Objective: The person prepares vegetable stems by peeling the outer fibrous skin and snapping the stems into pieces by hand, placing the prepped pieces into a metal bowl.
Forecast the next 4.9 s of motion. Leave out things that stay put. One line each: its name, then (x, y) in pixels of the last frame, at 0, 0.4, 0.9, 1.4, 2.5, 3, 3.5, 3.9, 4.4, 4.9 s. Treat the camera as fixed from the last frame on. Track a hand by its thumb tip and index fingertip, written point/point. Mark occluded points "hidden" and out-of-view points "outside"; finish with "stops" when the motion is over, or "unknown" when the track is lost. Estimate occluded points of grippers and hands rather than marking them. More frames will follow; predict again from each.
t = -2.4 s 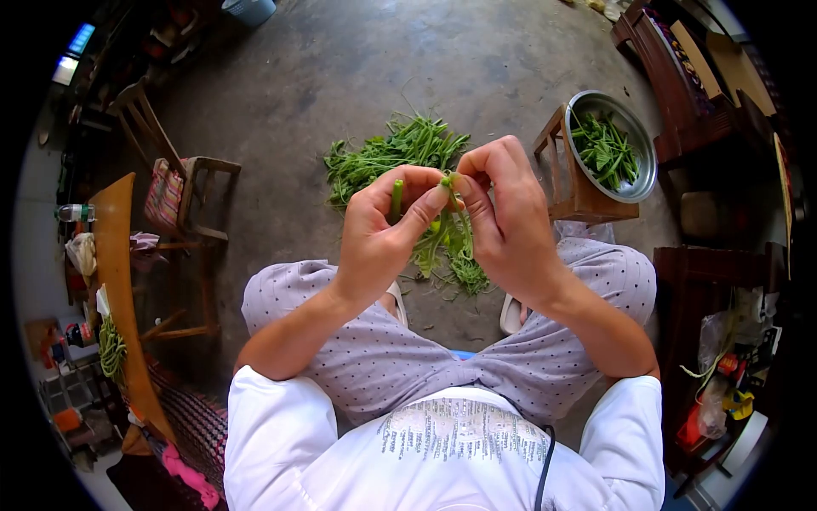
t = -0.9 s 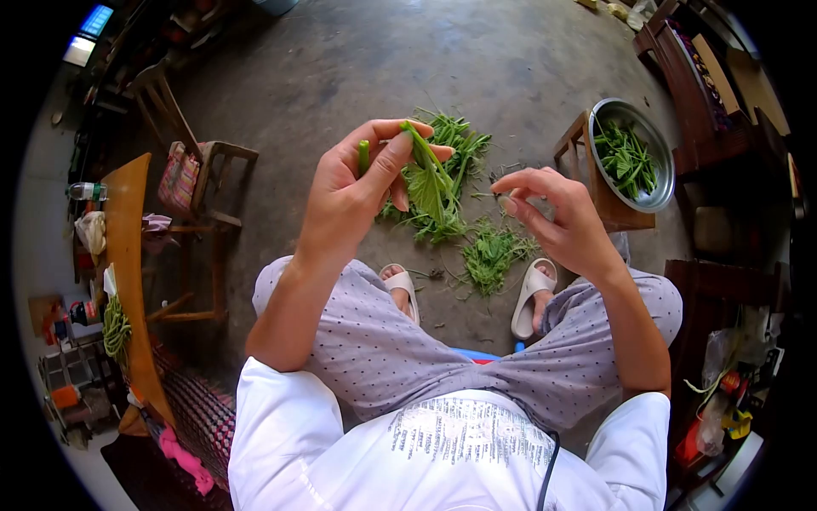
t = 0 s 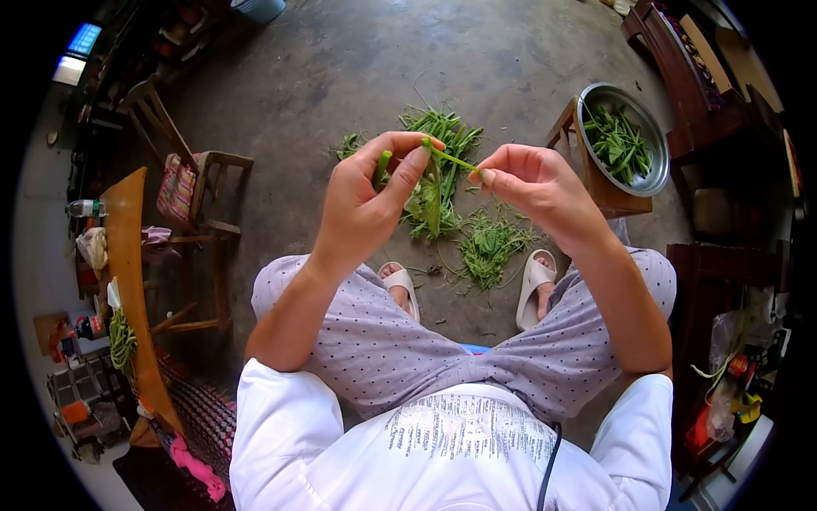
short leafy green stem: (433, 179) (433, 173) (451, 173) (460, 185) (464, 174) (571, 145) hidden hidden hidden hidden
long thick green stem: hidden hidden hidden hidden hidden hidden hidden hidden (476, 177) (493, 150)
left hand: (424, 152)/(435, 143) (412, 141)/(427, 131) (435, 160)/(450, 138) (448, 174)/(460, 147) (439, 146)/(456, 138) (426, 117)/(450, 123) (430, 153)/(420, 161) (464, 176)/(452, 166) (474, 186)/(480, 176) (513, 151)/(519, 128)
right hand: (481, 177)/(470, 179) (493, 177)/(491, 164) (492, 178)/(492, 168) (484, 181)/(478, 165) (460, 172)/(447, 168) (571, 130)/(567, 127) (625, 129)/(623, 124) (585, 153)/(580, 129) (575, 132)/(573, 122) (560, 127)/(551, 120)

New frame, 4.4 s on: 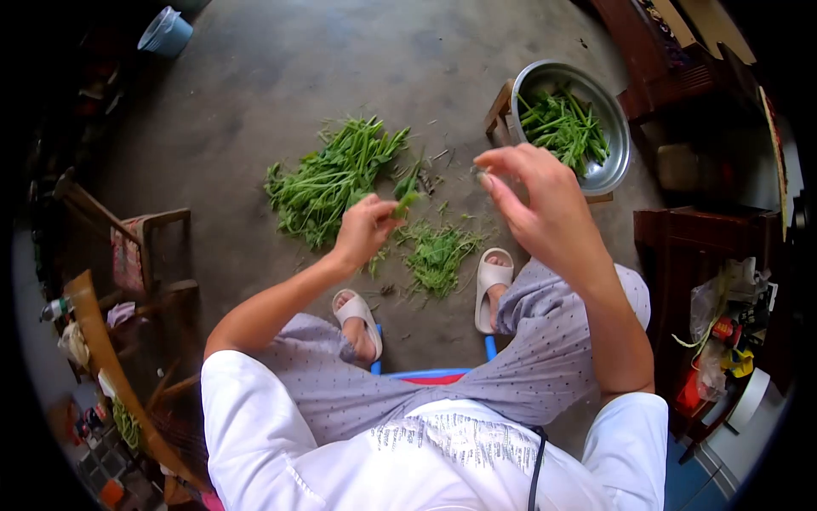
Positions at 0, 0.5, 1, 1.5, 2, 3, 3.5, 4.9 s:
long thick green stem: (398, 211) (385, 235) (471, 306) (359, 331) (276, 315) (369, 345) (361, 328) (356, 291)
left hand: (398, 221)/(402, 209) (410, 230)/(413, 197) (487, 262)/(485, 213) (303, 252)/(325, 207) (207, 235)/(216, 215) (380, 318)/(375, 283) (383, 308)/(373, 283) (269, 255)/(282, 223)
right hand: (494, 178)/(492, 160) (458, 216)/(449, 192) (543, 249)/(513, 227) (413, 260)/(407, 246) (596, 270)/(575, 236) (376, 317)/(364, 289) (384, 300)/(377, 285) (751, 307)/(771, 255)

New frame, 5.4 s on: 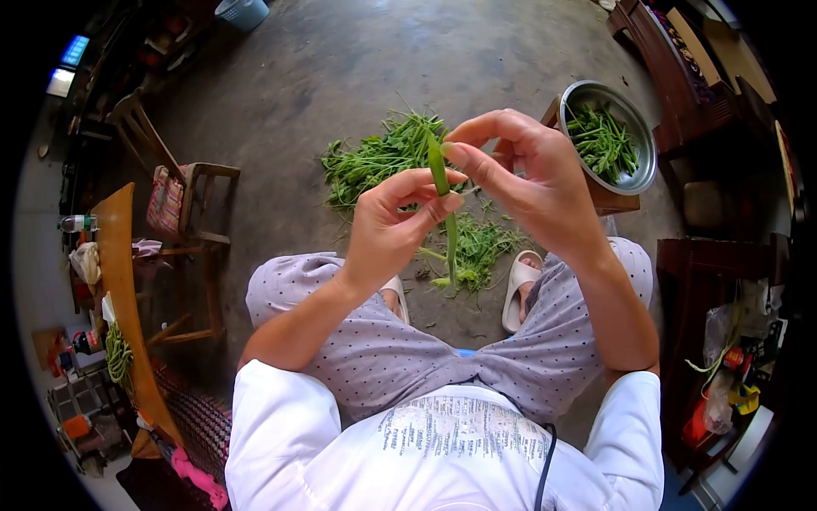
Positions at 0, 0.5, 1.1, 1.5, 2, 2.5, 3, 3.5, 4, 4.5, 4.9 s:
long thick green stem: (448, 213) (442, 212) (451, 211) (448, 218) (419, 211) (394, 176) (437, 215) (435, 222) (431, 223) (431, 216) (425, 214)
left hand: (454, 204)/(458, 179) (448, 200)/(448, 173) (442, 188)/(449, 166) (412, 167)/(435, 157) (359, 152)/(379, 137) (314, 142)/(328, 133) (423, 194)/(424, 179) (437, 209)/(434, 194) (429, 205)/(426, 188) (396, 180)/(407, 165) (364, 171)/(383, 156)
right hand: (459, 154)/(457, 145) (446, 150)/(436, 155) (450, 139)/(440, 151) (466, 134)/(447, 143) (505, 130)/(479, 133) (760, 199)/(757, 225) (448, 186)/(441, 170) (439, 187)/(426, 173) (432, 188)/(428, 173) (472, 137)/(445, 134) (519, 140)/(493, 138)

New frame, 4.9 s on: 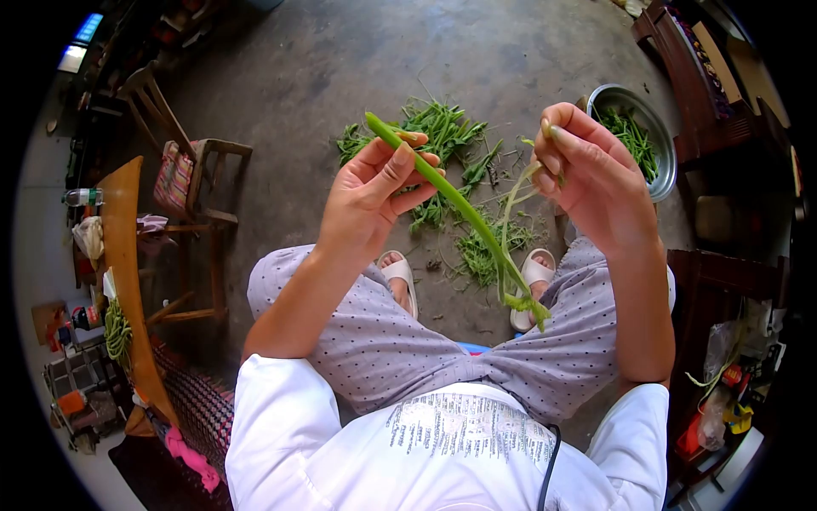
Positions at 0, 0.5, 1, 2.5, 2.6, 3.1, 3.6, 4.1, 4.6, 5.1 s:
long thick green stem: (460, 202) (470, 200) (457, 191) (369, 157) (380, 167) (465, 236) (470, 261) (473, 248) (466, 236) (464, 221)
left hand: (398, 150)/(418, 137) (439, 171)/(444, 152) (441, 173)/(441, 152) (318, 130)/(320, 105) (349, 140)/(348, 116) (463, 200)/(476, 191) (463, 202)/(479, 204) (468, 218)/(469, 196) (470, 209)/(460, 202) (455, 192)/(460, 178)
right hand: (574, 132)/(547, 127) (481, 197)/(480, 186) (476, 191)/(473, 179) (552, 201)/(549, 199) (538, 193)/(536, 185) (490, 180)/(482, 169) (491, 187)/(482, 187) (485, 187)/(477, 180) (476, 198)/(474, 193) (488, 176)/(479, 173)

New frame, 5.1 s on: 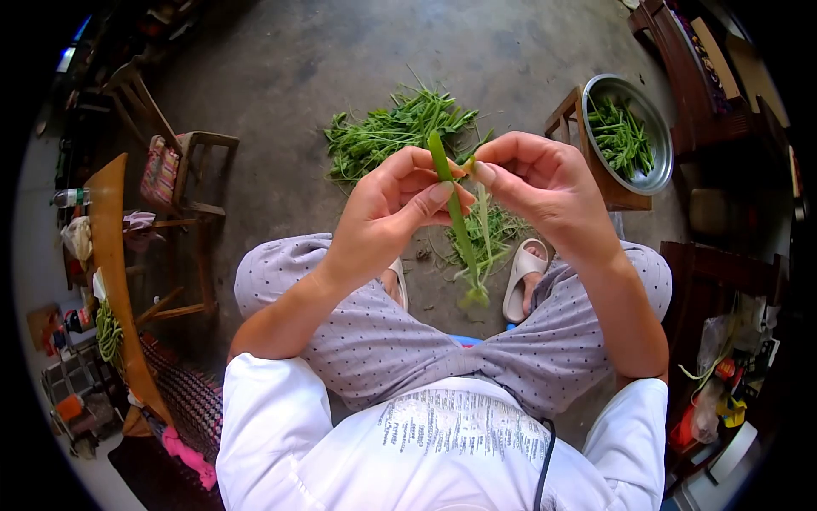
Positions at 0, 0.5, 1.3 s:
long thick green stem: (457, 217) (454, 219) (461, 181)
left hand: (447, 186)/(453, 171) (428, 167)/(442, 156) (424, 184)/(455, 160)
right hand: (484, 169)/(474, 166) (562, 167)/(530, 159) (485, 171)/(496, 187)

